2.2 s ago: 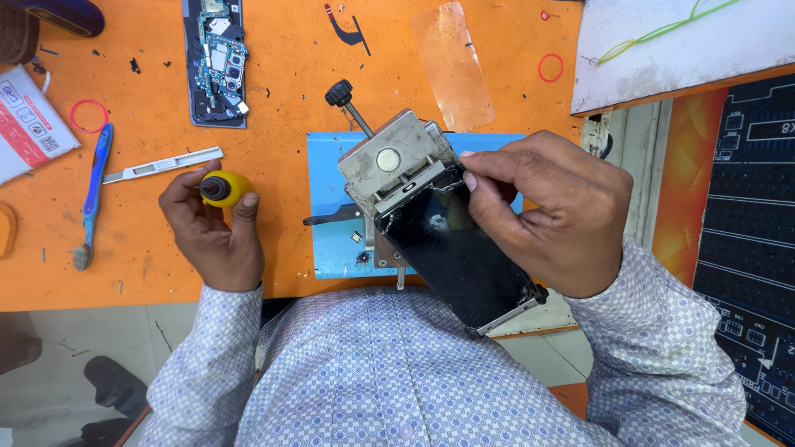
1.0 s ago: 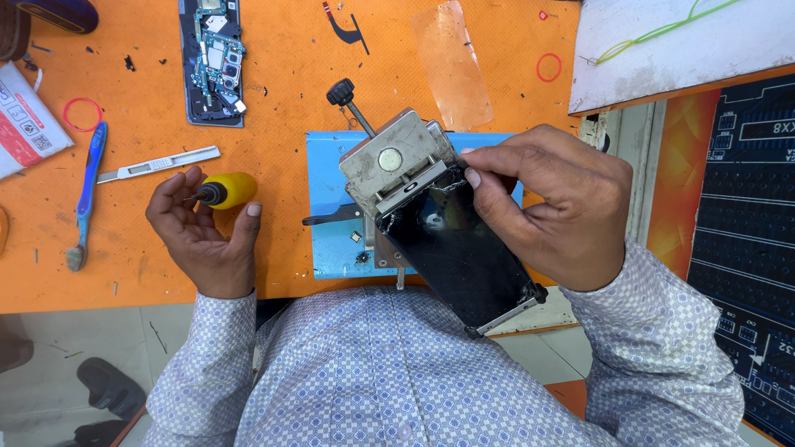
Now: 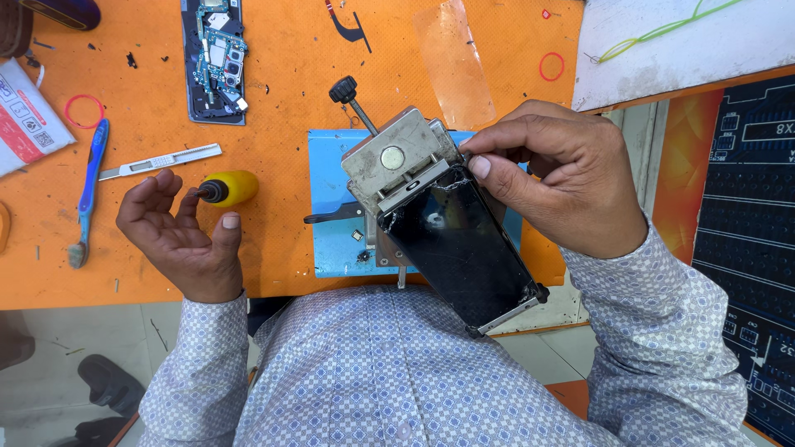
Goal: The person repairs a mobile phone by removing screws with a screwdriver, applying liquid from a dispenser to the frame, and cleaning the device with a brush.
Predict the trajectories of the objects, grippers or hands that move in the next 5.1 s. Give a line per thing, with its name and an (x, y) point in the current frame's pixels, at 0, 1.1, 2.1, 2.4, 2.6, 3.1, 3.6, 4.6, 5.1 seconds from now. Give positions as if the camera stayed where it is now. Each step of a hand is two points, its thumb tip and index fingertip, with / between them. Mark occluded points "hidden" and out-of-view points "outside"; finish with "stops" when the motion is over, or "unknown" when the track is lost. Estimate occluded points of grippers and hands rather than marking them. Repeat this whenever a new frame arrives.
left hand: (231, 211)/(154, 191) (224, 211)/(150, 196) (293, 257)/(247, 246) (436, 190)/(433, 185) (447, 156)/(448, 161) (431, 160)/(451, 160) (441, 161)/(440, 151) (428, 163)/(439, 176) (442, 166)/(450, 169)
right hand: (477, 164)/(470, 148) (477, 166)/(472, 146) (478, 166)/(469, 144) (478, 172)/(471, 148) (477, 176)/(472, 151) (478, 176)/(472, 151) (477, 177)/(472, 155) (488, 174)/(478, 153) (493, 172)/(483, 150)

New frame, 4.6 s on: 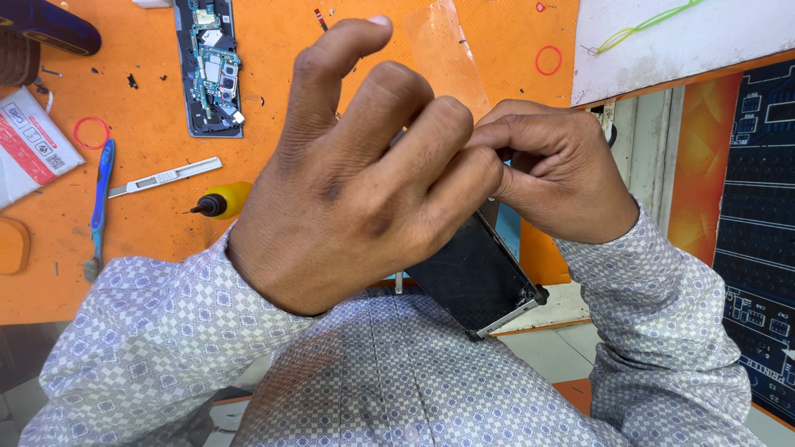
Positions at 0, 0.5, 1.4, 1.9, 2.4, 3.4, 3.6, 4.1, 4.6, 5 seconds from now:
small thin metal blade: hidden hidden (458, 160) (453, 164) (448, 161) hidden hidden hidden (476, 147) (485, 180)
left hand: (400, 165)/(410, 177) (413, 167)/(422, 170) (401, 184)/(393, 180) (384, 201)/(363, 205) (390, 201)/(368, 204) (411, 166)/(429, 162) (404, 173)/(412, 179) (413, 168)/(421, 170) (424, 190)/(418, 168) (314, 254)/(310, 242)
right hand: (470, 172)/(458, 151) (474, 169)/(462, 148) (470, 166)/(468, 148) (465, 169)/(462, 151) (464, 170)/(453, 150) (468, 175)/(457, 151) (472, 176)/(457, 154) (471, 172)/(456, 154) (490, 156)/(484, 133) (504, 184)/(501, 173)

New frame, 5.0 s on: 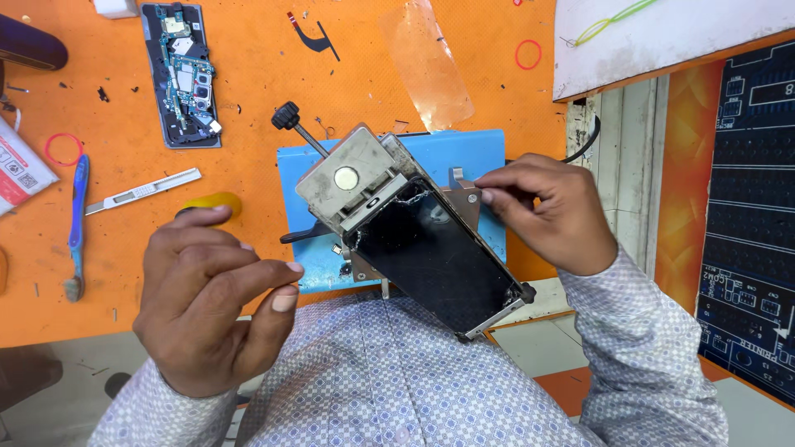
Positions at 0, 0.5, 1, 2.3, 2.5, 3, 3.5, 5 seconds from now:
yellow squeeze bottle with black nozzle: (214, 205) (214, 205) (214, 205) (214, 205) (212, 216) (213, 218) (200, 267) (280, 227)
clear plastic sheet: (427, 66) (418, 55) (488, 30) (396, 273) (398, 273) (395, 277) (398, 279) (408, 258)
left hand: (294, 274)/(289, 264) (293, 301)/(275, 295) (340, 319)/(314, 298) (247, 258)/(158, 255) (252, 237)/(169, 228) (237, 222)/(195, 207) (245, 275)/(187, 231) (311, 233)/(333, 201)
right hand: (488, 189)/(485, 178) (410, 73)/(445, 4) (517, 29)/(517, 25) (472, 217)/(464, 201) (464, 218)/(458, 204) (468, 217)/(460, 200) (463, 217)/(455, 203) (453, 229)/(452, 216)

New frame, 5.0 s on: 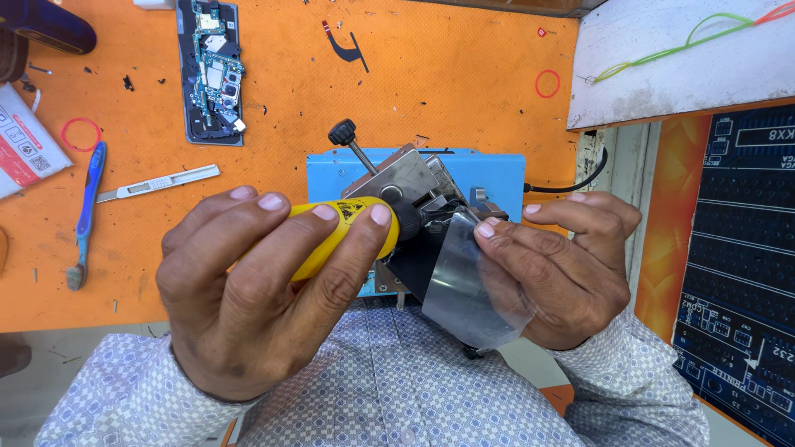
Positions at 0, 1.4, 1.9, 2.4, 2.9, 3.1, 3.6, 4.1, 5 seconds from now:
yellow squeeze bottle with black nozzle: (333, 236) (307, 231) (305, 235) (304, 237) (302, 238) (303, 238) (305, 237) (311, 237) (335, 237)
left hand: (353, 242)/(383, 213) (295, 228)/(324, 207) (302, 232)/(320, 207) (304, 237)/(320, 212) (296, 235)/(318, 213) (295, 235)/(318, 213) (297, 238)/(321, 211) (297, 233)/(328, 211) (345, 242)/(368, 211)

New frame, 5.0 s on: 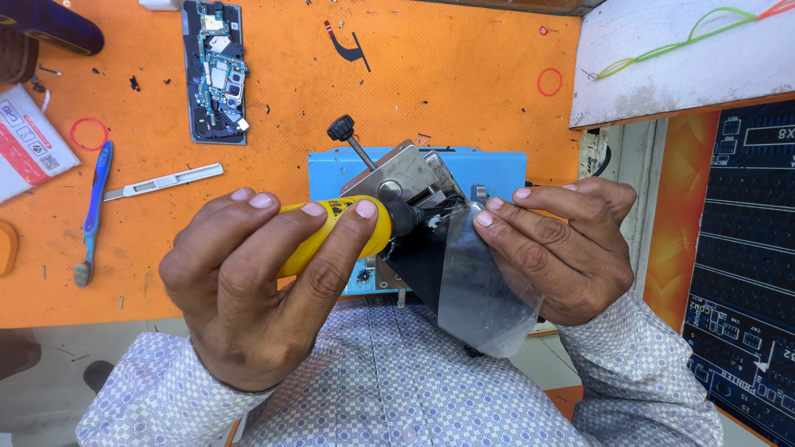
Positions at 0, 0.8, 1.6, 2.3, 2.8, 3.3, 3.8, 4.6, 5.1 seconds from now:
yellow squeeze bottle with black nozzle: (333, 232) (218, 233) (225, 230) (227, 231) (227, 231) (231, 224) (240, 228) (236, 219) (236, 219)
clear plastic sheet: (488, 286) (503, 227) (636, 203) (635, 136) (637, 269) (539, 64) hidden hidden (445, 76)
swiveling metal clamp with black phone: (429, 247) (429, 247) (429, 247) (429, 247) (429, 247) (429, 247) (438, 307) (477, 201) (457, 206)
left hand: (345, 239)/(367, 208) (260, 238)/(187, 219) (256, 229)/(203, 210) (258, 231)/(202, 211) (258, 232)/(202, 211) (262, 233)/(200, 213) (265, 235)/(196, 211) (241, 262)/(199, 240) (264, 248)/(201, 217)
right hand: (484, 232)/(479, 219) (525, 163)/(545, 149) (504, 205)/(508, 189) (499, 186)/(505, 176) (483, 200)/(494, 185) (533, 111)/(522, 116) (401, 121)/(416, 102) (451, 338)/(452, 338) (517, 308)/(532, 305)

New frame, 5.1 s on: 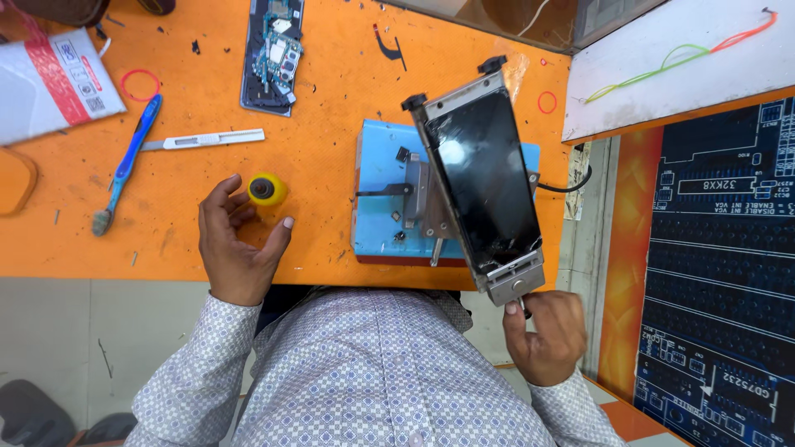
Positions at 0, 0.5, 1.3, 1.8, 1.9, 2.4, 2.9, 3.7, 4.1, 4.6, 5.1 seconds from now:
yellow squeeze bottle with black nozzle: (267, 190) (276, 183) (289, 150) (280, 151) (271, 152) (134, 47) (179, 53) stops
swiveling metal clamp with black phone: (482, 186) (467, 197) (472, 191) (469, 186) (468, 188) (456, 180) (456, 180) (446, 204) (460, 194) (479, 203) (479, 203)
small thin metal blade: hidden hidden hidden hidden hidden hidden hidden (531, 206) (574, 212) (558, 117) (544, 124)
left hand: (286, 222)/(237, 181) (299, 193)/(275, 160) (306, 178)/(265, 133) (294, 175)/(268, 142) (286, 173)/(258, 142) (167, 73)/(113, 36) (157, 166)/(109, 143) (465, 379)/(497, 326) (463, 353)/(485, 329) (371, 345)/(398, 321) (230, 192)/(223, 187)
right hand: (513, 300)/(527, 297) (531, 286)/(538, 285) (522, 296)/(527, 300) (524, 307)/(531, 292) (536, 302)/(536, 287) (553, 268)/(547, 269) (518, 201)/(521, 197) (543, 210)/(535, 204) (579, 217)/(583, 207) (575, 119)/(579, 107) (559, 129)/(555, 112)

